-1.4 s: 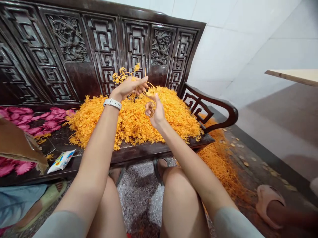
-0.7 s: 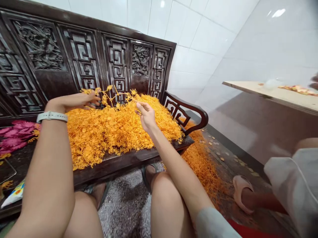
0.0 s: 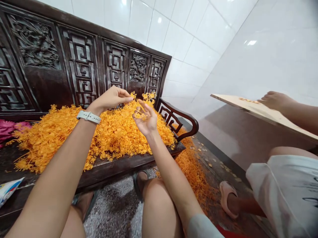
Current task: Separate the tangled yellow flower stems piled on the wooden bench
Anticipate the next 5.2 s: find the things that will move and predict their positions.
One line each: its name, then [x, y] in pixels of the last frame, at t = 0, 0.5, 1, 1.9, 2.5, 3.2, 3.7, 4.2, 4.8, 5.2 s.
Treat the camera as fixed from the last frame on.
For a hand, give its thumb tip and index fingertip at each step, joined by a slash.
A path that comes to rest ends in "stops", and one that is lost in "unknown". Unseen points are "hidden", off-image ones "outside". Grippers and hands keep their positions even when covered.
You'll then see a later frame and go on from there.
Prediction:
yellow flower stem bunch: [137, 99] [133, 88] [136, 97] [120, 95] [104, 83] [109, 93] [106, 89] [136, 98] [122, 87] [116, 81]
left hand: [136, 100]/[131, 102] [129, 90]/[127, 91] [137, 104]/[132, 100] [119, 95]/[122, 94] [107, 81]/[99, 82] [105, 93]/[106, 89] [107, 89]/[104, 90] [132, 105]/[133, 101] [134, 95]/[131, 92] [123, 95]/[123, 92]
right hand: [144, 104]/[139, 102] [159, 105]/[137, 103] [139, 106]/[136, 108] [116, 127]/[117, 124] [132, 114]/[134, 113] [106, 143]/[109, 147] [126, 118]/[132, 114] [127, 112]/[125, 119] [118, 126]/[120, 130] [122, 186]/[120, 173]

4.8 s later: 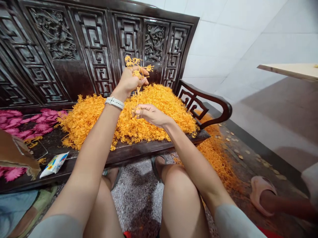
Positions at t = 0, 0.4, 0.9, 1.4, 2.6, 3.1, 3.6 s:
yellow flower stem bunch: [137, 70] [131, 63] [124, 72] [134, 97] [134, 100] [124, 87] [129, 100]
left hand: [150, 78]/[147, 75] [139, 80]/[138, 76] [133, 77]/[129, 82] [136, 106]/[129, 103] [134, 107]/[131, 107] [129, 96]/[125, 97] [130, 108]/[128, 104]
right hand: [135, 112]/[138, 117] [141, 170]/[139, 158] [148, 100]/[144, 107] [141, 103]/[143, 109] [144, 100]/[145, 105] [143, 108]/[133, 119] [150, 97]/[152, 98]

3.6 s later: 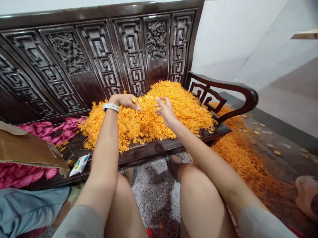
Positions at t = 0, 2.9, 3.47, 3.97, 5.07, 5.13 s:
yellow flower stem bunch: [136, 102] [142, 47] [128, 56] [129, 51] [149, 42] [147, 43]
left hand: [138, 110]/[136, 106] [129, 19]/[140, 46] [122, 35]/[129, 48] [128, 18]/[135, 42] [146, 29]/[146, 39] [144, 29]/[144, 42]
right hand: [156, 96]/[159, 97] [155, 10]/[147, 42] [165, 19]/[154, 39] unknown

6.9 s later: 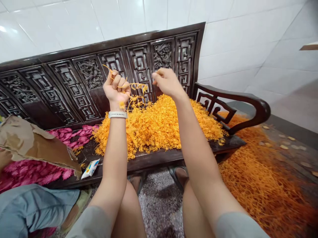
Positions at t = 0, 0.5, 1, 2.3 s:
yellow flower stem bunch: [128, 89] [129, 87] [144, 88] [145, 77]
left hand: [108, 72]/[115, 77] [109, 70]/[119, 75] [141, 74]/[136, 79] [143, 77]/[144, 84]
right hand: [150, 73]/[152, 81] [138, 86]/[144, 90] [148, 64]/[152, 74] [145, 87]/[147, 86]

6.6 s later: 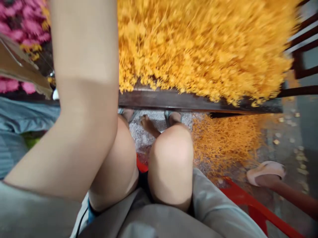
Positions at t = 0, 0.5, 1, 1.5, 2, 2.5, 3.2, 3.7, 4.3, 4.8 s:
yellow flower stem bunch: hidden hidden hidden hidden [209, 28] outside [174, 16] [147, 35] [160, 45] [160, 48]

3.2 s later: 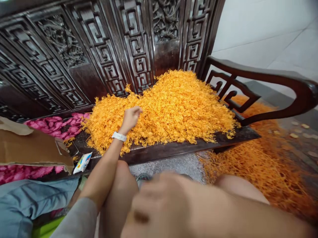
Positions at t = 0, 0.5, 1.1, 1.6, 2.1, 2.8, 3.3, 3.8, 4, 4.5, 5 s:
yellow flower stem bunch: [138, 116] [127, 127] [132, 131] [133, 131] [135, 127] [147, 119] [149, 128] [144, 149] [152, 161] [121, 94] [148, 118]
left hand: [142, 113]/[143, 116] [114, 96]/[122, 101] [136, 101]/[133, 107] [135, 99]/[131, 107] [138, 102]/[134, 111] [149, 121]/[147, 118] [152, 123]/[140, 130] [152, 123]/[143, 133] [157, 123]/[146, 136] [122, 94]/[127, 104] [146, 104]/[145, 113]
right hand: [144, 192]/[157, 196] [163, 99]/[162, 104] [144, 121]/[150, 122] [137, 128]/[142, 130] [145, 120]/[149, 123] [154, 118]/[157, 119] [154, 111]/[166, 117] unknown

